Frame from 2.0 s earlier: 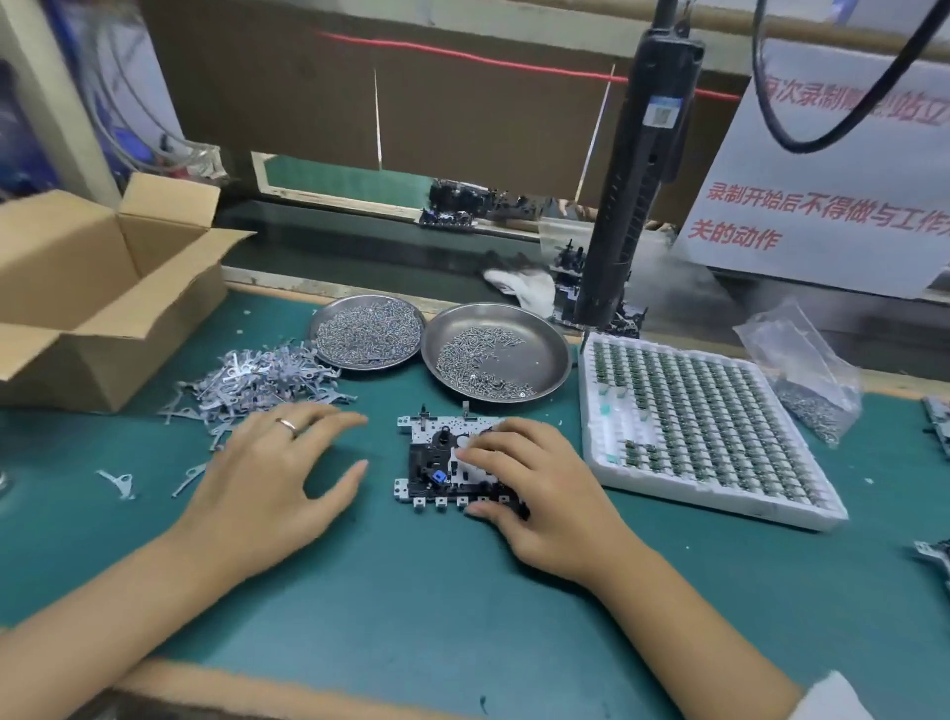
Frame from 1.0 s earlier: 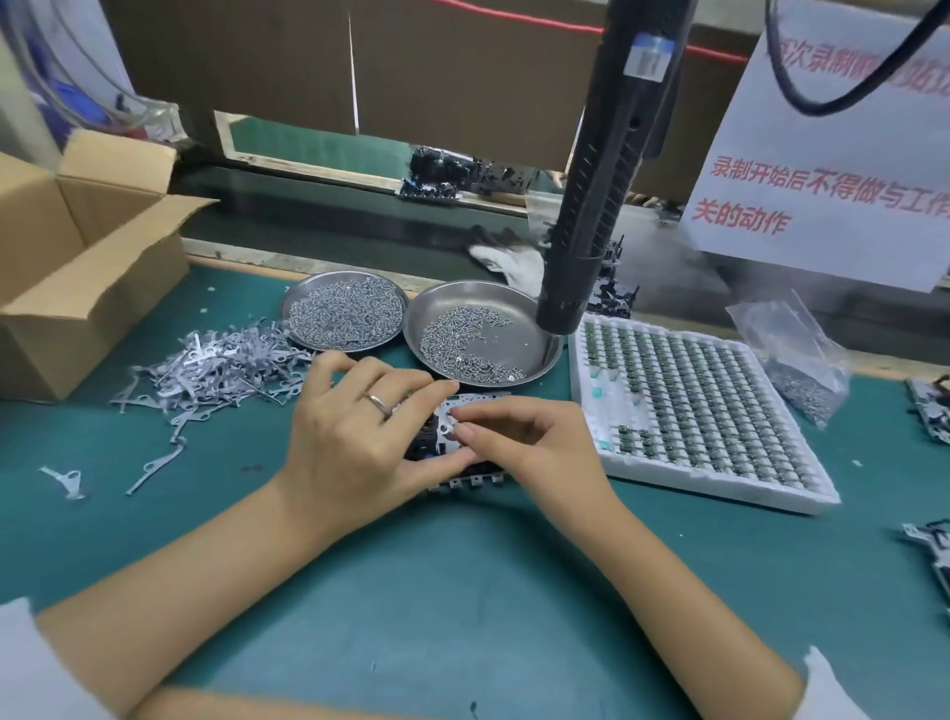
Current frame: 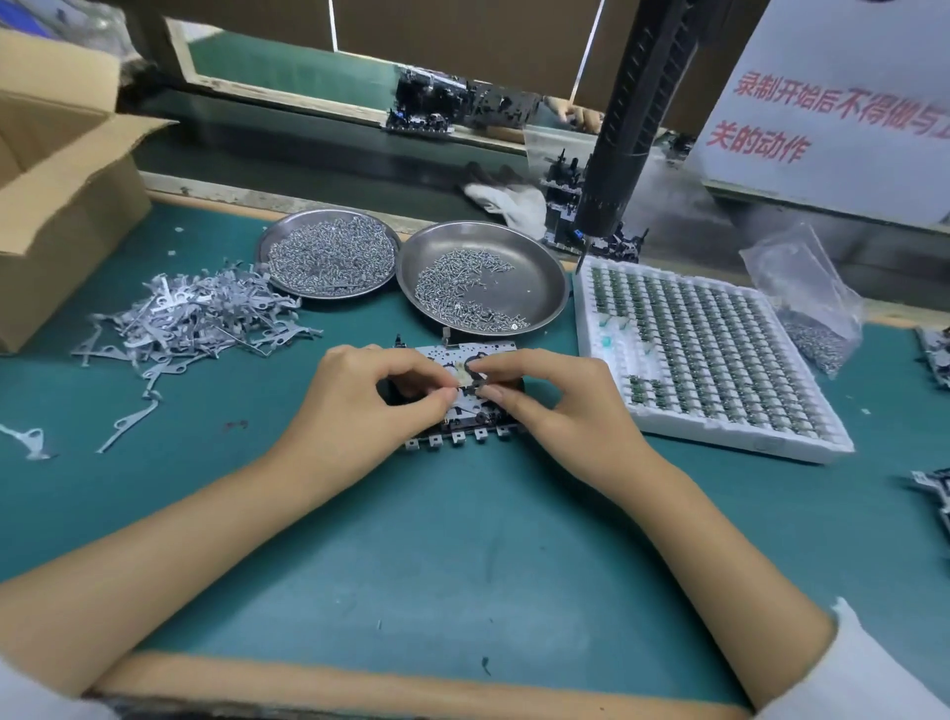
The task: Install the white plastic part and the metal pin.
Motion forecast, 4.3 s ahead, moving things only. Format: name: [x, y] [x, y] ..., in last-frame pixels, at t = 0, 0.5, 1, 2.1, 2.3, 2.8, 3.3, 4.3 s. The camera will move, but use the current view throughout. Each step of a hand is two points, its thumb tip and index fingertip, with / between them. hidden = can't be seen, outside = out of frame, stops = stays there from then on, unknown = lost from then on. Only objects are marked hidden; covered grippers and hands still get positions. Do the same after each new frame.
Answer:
thin silver-white lever: [469, 387] [472, 394] [476, 397] [499, 380] [499, 380] [493, 380] stops
tiny metal screw pin: hidden hidden hidden hidden hidden [356, 264] [415, 264] [394, 267]
left hand: [453, 395]/[462, 388] [451, 400]/[466, 387] [457, 406]/[462, 382] [363, 268]/[355, 249] [354, 260]/[355, 256] [354, 269]/[358, 263] [403, 274]/[407, 258] [388, 271]/[395, 262]
right hand: [485, 387]/[471, 364] [484, 400]/[466, 368] [485, 410]/[480, 406] [522, 357]/[498, 344] [515, 360]/[493, 344] [507, 366]/[488, 347] [419, 257]/[408, 260] [397, 269]/[381, 285]

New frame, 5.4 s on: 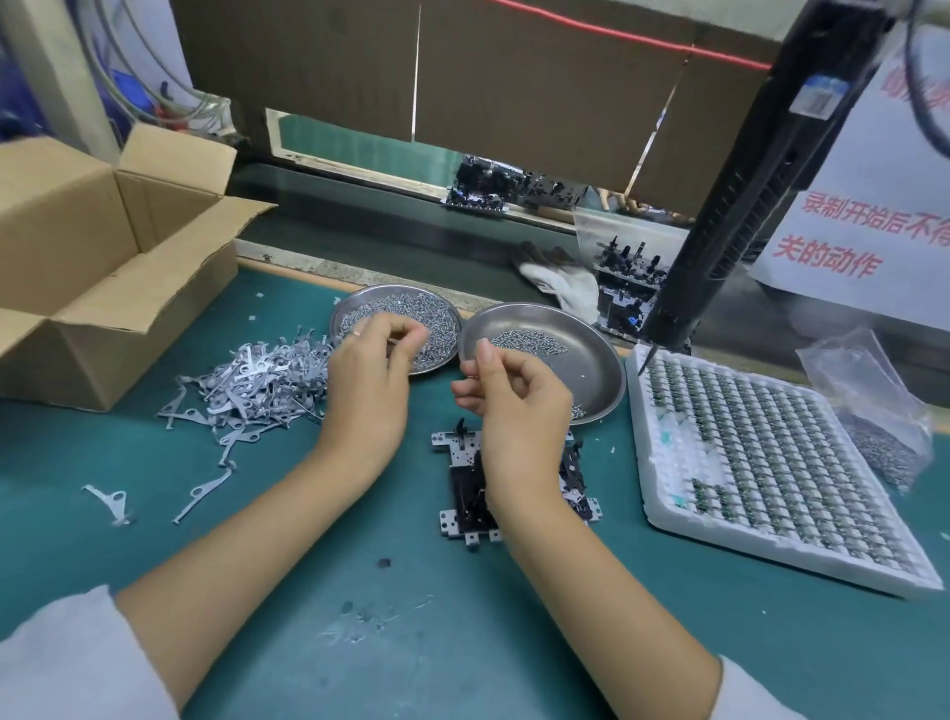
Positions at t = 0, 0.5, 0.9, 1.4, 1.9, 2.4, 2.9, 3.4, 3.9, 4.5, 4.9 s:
tiny metal screw pin: [422, 330] [506, 371] [510, 394] [449, 368] [497, 388] [510, 398] [566, 454] [515, 400] [523, 405] [532, 421] [540, 428]
left hand: [416, 330]/[423, 336] [492, 380]/[495, 352] [506, 409]/[511, 376] [449, 359]/[468, 379] [496, 394]/[496, 386] [509, 407]/[508, 391] [571, 465]/[562, 444] [512, 407]/[522, 397] [521, 415]/[530, 402] [532, 429]/[531, 407] [542, 437]/[537, 407]
right hand: [484, 343]/[471, 356] [504, 365]/[490, 376] [509, 384]/[500, 395] [537, 401]/[534, 384] [543, 400]/[539, 380] [558, 382]/[554, 361] [582, 438]/[582, 410] [558, 398]/[550, 382] [549, 401]/[549, 390] [555, 386]/[554, 374] [566, 413]/[562, 405]

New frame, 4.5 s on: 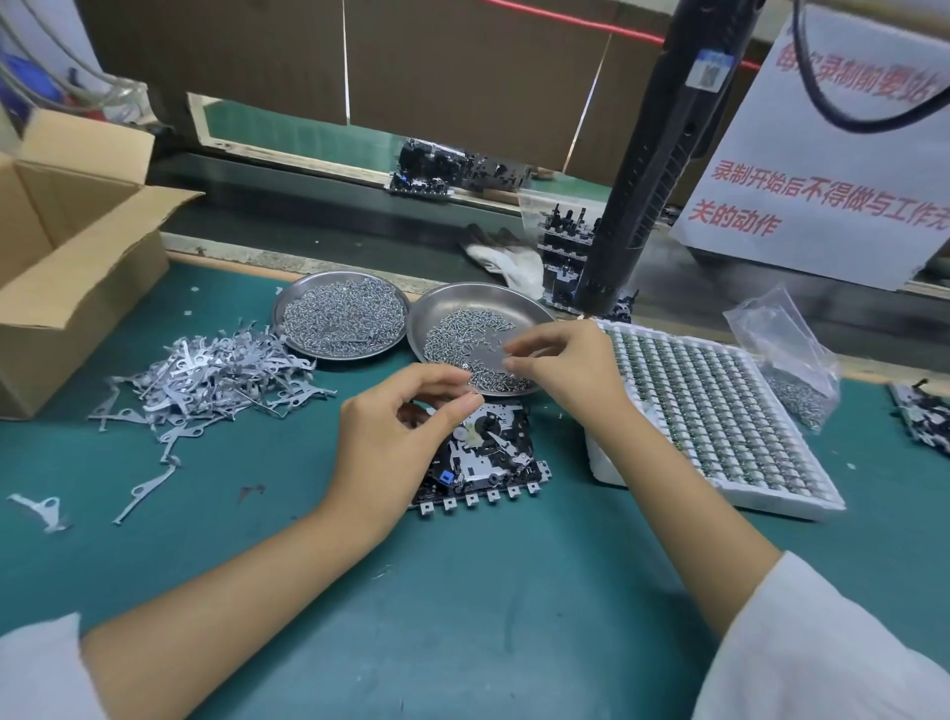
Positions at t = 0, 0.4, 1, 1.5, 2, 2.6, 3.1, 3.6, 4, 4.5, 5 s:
small green and silver component: hidden hidden hidden hidden hidden hidden hidden [673, 422] [674, 422] [581, 413] [519, 427]
tiny metal screw pin: [477, 390] [484, 396] [495, 406] [492, 409] [481, 390] [473, 383] [479, 390] [485, 396] [486, 397] [507, 416] [513, 428]
left hand: [478, 399]/[474, 378] [487, 405]/[480, 376] [505, 420]/[494, 385] [506, 425]/[493, 391] [482, 398]/[486, 382] [476, 396]/[472, 376] [482, 403]/[475, 379] [486, 408]/[485, 387] [487, 407]/[485, 388] [506, 426]/[508, 402] [515, 439]/[519, 418]
right hand: [502, 359]/[500, 347] [508, 380]/[503, 373] [502, 408]/[493, 402] [504, 414]/[488, 406] [614, 390]/[595, 381] [681, 424]/[647, 399] [686, 418]/[660, 392] [707, 434]/[661, 399] [679, 421]/[665, 424] [589, 413]/[589, 413] [525, 436]/[516, 411]

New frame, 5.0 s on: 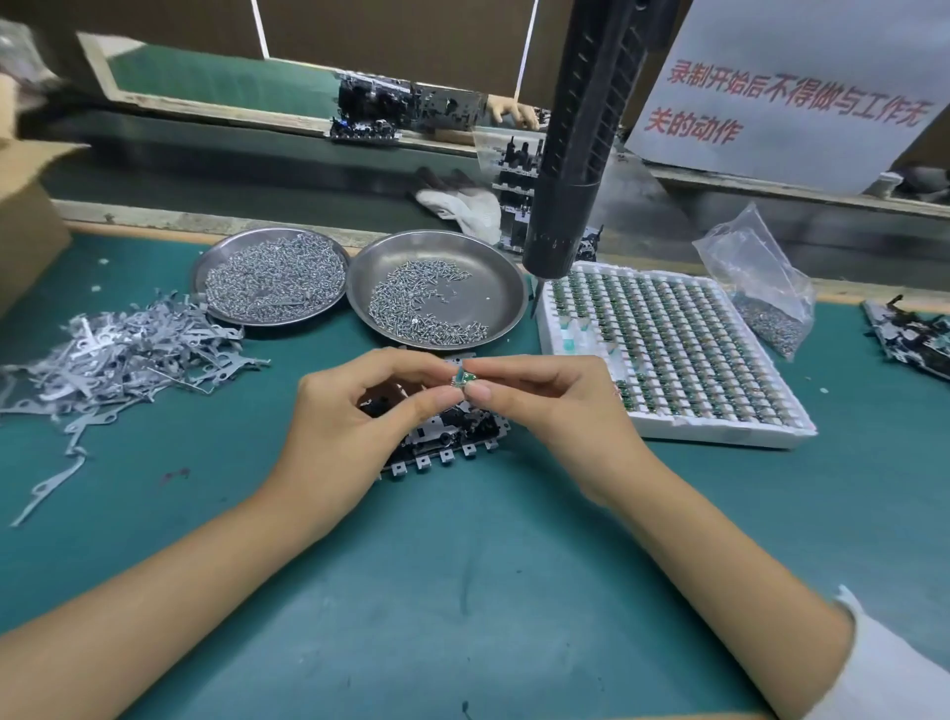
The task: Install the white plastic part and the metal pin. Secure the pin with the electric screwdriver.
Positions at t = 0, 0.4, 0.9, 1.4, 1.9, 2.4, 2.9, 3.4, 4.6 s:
black electric screwdriver: [582, 89] [582, 89] [582, 89] [582, 89] [582, 89] [582, 89] [582, 89] [582, 89] [522, 180]
small green and silver component: [463, 380] [463, 378] [460, 376] [461, 382] [440, 392] [423, 432] stops
left hand: [457, 393]/[461, 369] [456, 392]/[459, 370] [457, 387]/[460, 363] [463, 393]/[462, 373] [445, 397]/[435, 346] [400, 384]/[410, 386] [428, 450]/[427, 405] [436, 442]/[437, 414] [432, 446]/[433, 420]
right hand: [470, 389]/[461, 363] [468, 388]/[462, 365] [470, 387]/[463, 364] [467, 390]/[455, 356] [448, 401]/[436, 367] [431, 436]/[420, 427] [435, 437]/[420, 418] [519, 337]/[513, 295] [432, 211]/[467, 221]

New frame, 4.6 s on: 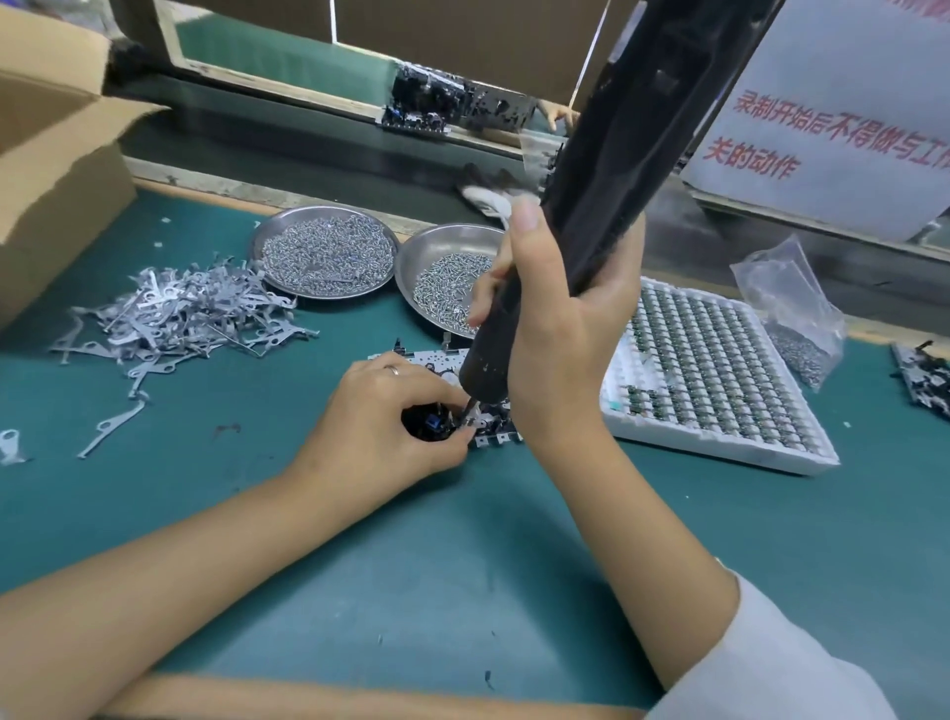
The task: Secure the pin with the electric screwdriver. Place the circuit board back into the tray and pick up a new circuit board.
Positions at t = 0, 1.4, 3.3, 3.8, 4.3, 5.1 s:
black and silver cassette mechanism board: [595, 245] [595, 245] [595, 245] [573, 223] [547, 197] [443, 410]
black electric screwdriver: [601, 186] [621, 185] [685, 49] stops
left hand: [472, 429]/[474, 406] [474, 430]/[481, 400] [459, 260]/[468, 241] unknown
right hand: [516, 205]/[547, 218] [534, 216]/[575, 207] [493, 378]/[482, 336] [524, 360]/[504, 314] [511, 365]/[501, 318] [447, 449]/[446, 398]

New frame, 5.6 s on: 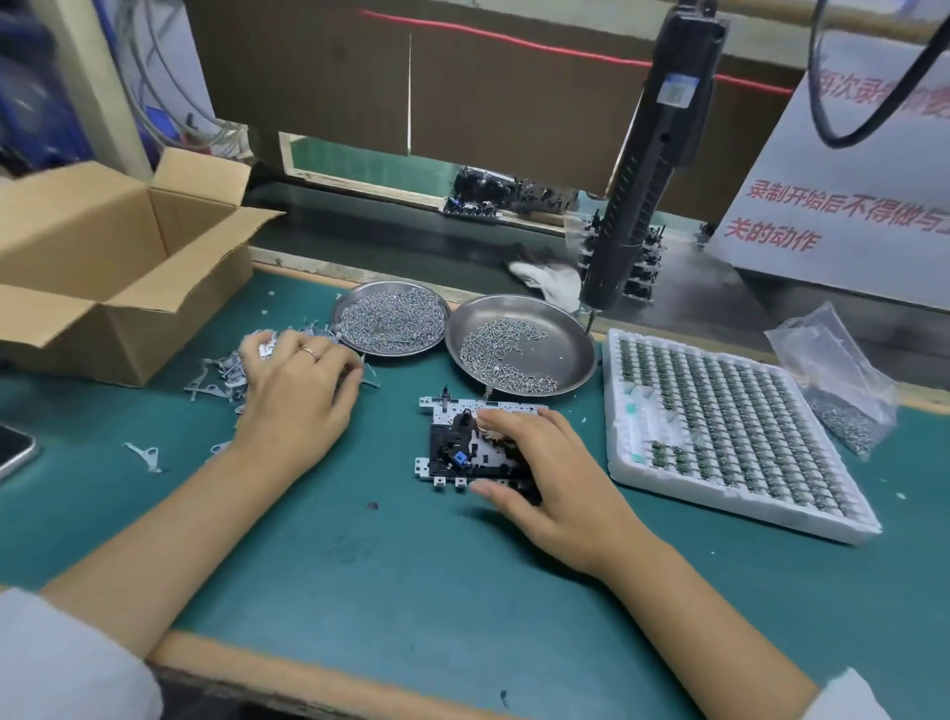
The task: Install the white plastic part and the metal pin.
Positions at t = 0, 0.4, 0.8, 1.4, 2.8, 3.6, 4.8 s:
thin silver-white lever: [361, 373] [473, 373] [510, 417] [494, 434] [503, 438] [521, 434] [523, 435]
left hand: [349, 367]/[345, 374] [473, 385]/[482, 364] [507, 423]/[503, 406] [502, 438]/[482, 442] [513, 462]/[496, 439] [412, 317]/[406, 318] [454, 361]/[460, 349]
right hand: [473, 476]/[475, 410] [511, 417]/[505, 387] [519, 420]/[513, 407] [506, 444]/[497, 430] [514, 442]/[508, 445] [522, 432]/[538, 438] [519, 357]/[518, 335]

